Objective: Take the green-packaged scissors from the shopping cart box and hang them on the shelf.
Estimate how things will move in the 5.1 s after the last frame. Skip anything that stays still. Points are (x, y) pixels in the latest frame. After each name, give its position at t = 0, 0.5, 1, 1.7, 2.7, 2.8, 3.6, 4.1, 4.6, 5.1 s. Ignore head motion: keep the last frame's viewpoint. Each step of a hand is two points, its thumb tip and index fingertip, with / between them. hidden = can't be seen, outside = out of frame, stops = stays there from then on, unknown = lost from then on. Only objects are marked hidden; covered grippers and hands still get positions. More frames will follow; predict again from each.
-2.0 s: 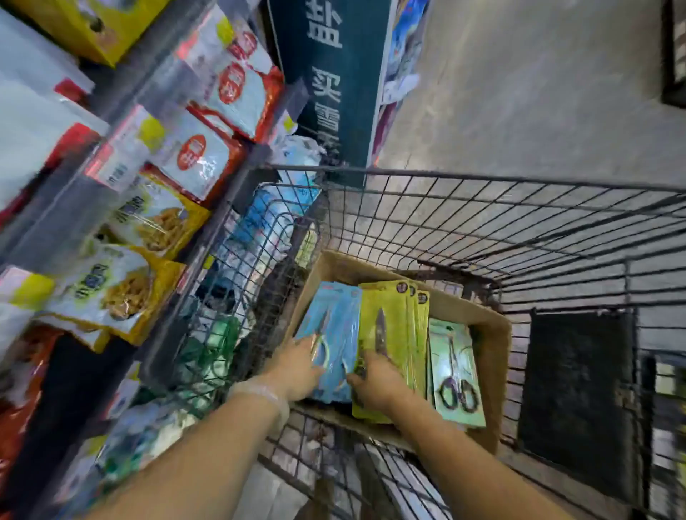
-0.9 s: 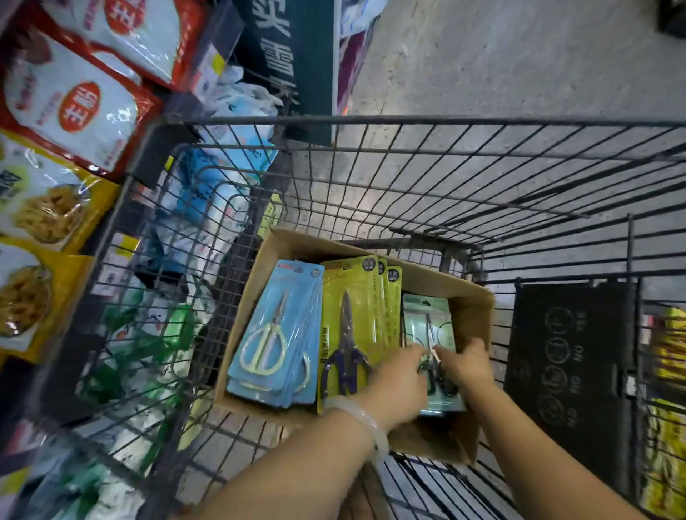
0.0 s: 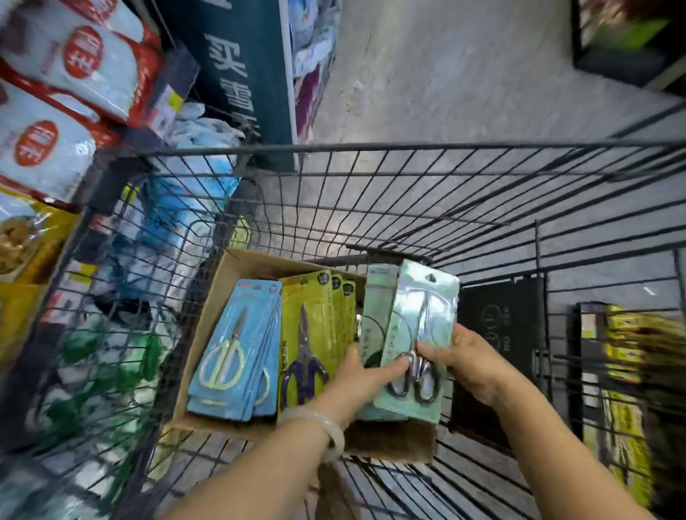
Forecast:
green-packaged scissors: (418, 339) (304, 345) hidden hidden hidden hidden hidden hidden hidden hidden
green-packaged scissors: (378, 335) (179, 325) hidden hidden hidden hidden hidden hidden hidden hidden
left hand: (412, 353)/(371, 343) (190, 329)/(202, 312) unknown
right hand: (413, 351)/(411, 331) (325, 324)/(322, 299) outside unknown

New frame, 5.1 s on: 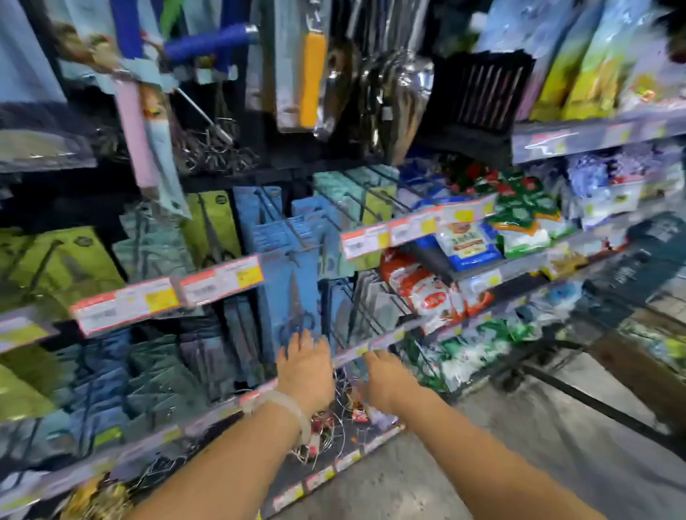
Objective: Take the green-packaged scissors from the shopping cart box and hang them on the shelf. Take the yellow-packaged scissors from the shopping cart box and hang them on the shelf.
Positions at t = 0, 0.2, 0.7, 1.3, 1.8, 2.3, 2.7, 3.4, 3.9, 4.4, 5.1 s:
green-packaged scissors: hidden hidden hidden outside outside outside outside outside outside (582, 292) (372, 480)
green-packaged scissors: hidden hidden hidden hidden hidden hidden hidden outside outside outside (476, 407)
left hand: (330, 371)/(319, 328) (450, 362)/(446, 319) outside outside outside outside outside outside outside (609, 296)/(595, 292) (409, 502)/(416, 501)
right hand: (356, 381)/(366, 354) (482, 372)/(486, 349) outside outside outside outside outside outside outside (667, 274)/(667, 270) (446, 400)/(437, 392)

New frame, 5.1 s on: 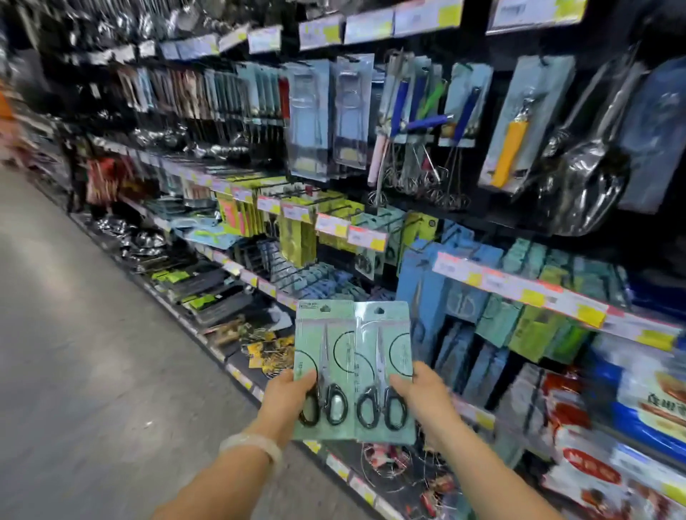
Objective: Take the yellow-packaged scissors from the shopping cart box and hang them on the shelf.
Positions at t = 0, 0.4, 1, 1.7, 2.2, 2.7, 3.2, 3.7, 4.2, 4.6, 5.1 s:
green-packaged scissors: (325, 370) (289, 298) (296, 271) (306, 279) (331, 274) (343, 277) (363, 254) stops
green-packaged scissors: (384, 371) (330, 290) (327, 257) (337, 253) (344, 220) hidden hidden hidden hidden hidden hidden
left hand: (316, 371)/(318, 375) (281, 294)/(283, 298) (285, 261)/(286, 267) (292, 268)/(296, 271) (315, 263)/(311, 262) (325, 266)/(323, 266) (327, 281)/(321, 283) (474, 393)/(495, 379) outside unknown
right hand: (389, 375)/(391, 367) (337, 296)/(339, 295) (337, 263)/(350, 268) (348, 261)/(363, 272) (327, 263)/(327, 266) (339, 261)/(350, 266) (342, 276)/(362, 281) (492, 421)/(522, 416) outside unknown

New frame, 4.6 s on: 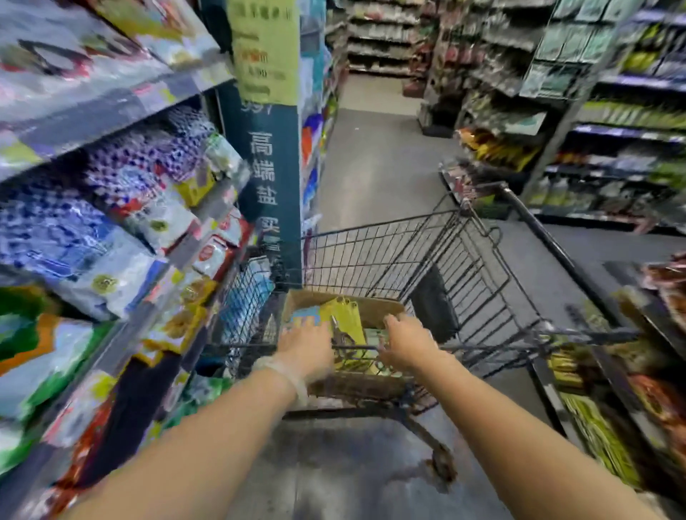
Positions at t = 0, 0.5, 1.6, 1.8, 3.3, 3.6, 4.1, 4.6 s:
green-packaged scissors: hidden (383, 326) (382, 342) (390, 306) (326, 293) (248, 336) hidden hidden
green-packaged scissors: hidden hidden hidden (387, 319) (360, 279) (288, 302) hidden hidden
left hand: (332, 353)/(323, 326) (348, 324)/(340, 314) (359, 325)/(356, 321) (377, 309)/(365, 305) (329, 302)/(326, 296) (259, 342)/(250, 336) unknown
right hand: (378, 343)/(386, 326) (385, 326)/(393, 320) (383, 339)/(390, 340) (393, 302)/(395, 302) (357, 292)/(362, 283) (290, 316)/(288, 301) unknown

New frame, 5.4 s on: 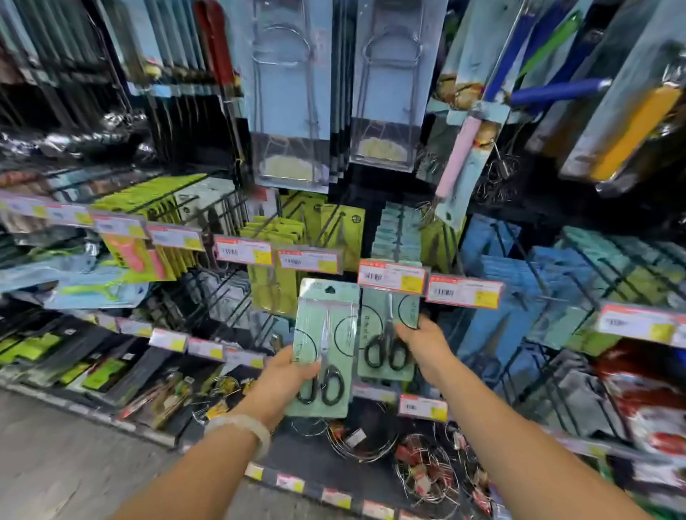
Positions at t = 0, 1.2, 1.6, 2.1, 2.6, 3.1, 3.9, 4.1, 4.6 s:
green-packaged scissors: (324, 347) (384, 330) (392, 281) stops
green-packaged scissors: (388, 319) (396, 257) hidden hidden hidden hidden hidden hidden hidden
left hand: (327, 359)/(319, 350) (365, 324)/(363, 324) (378, 357)/(355, 336) (644, 482)/(643, 425) outside outside outside outside outside
right hand: (393, 322)/(393, 315) (399, 328)/(406, 323) (407, 348)/(429, 339) outside unknown

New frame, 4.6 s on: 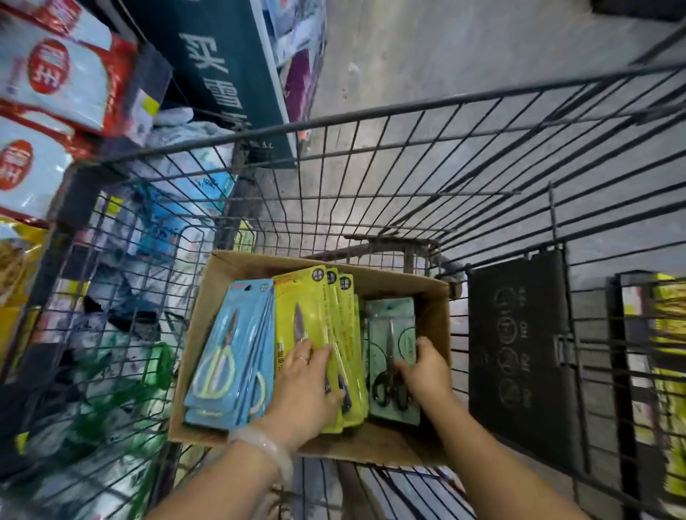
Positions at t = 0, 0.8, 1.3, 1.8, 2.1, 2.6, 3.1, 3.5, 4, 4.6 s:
green-packaged scissors: (391, 360) (303, 345) (308, 346) (275, 354) outside hidden hidden hidden hidden hidden
green-packaged scissors: hidden (387, 348) (382, 351) (390, 332) (189, 437) hidden hidden hidden hidden hidden
left hand: (347, 379)/(328, 329) (303, 354)/(292, 348) (307, 361)/(298, 349) (276, 371)/(268, 356) outside unknown
right hand: (396, 357)/(406, 346) (365, 360)/(409, 344) (369, 360)/(403, 350) (390, 340)/(394, 331) (200, 458)/(185, 446) unknown

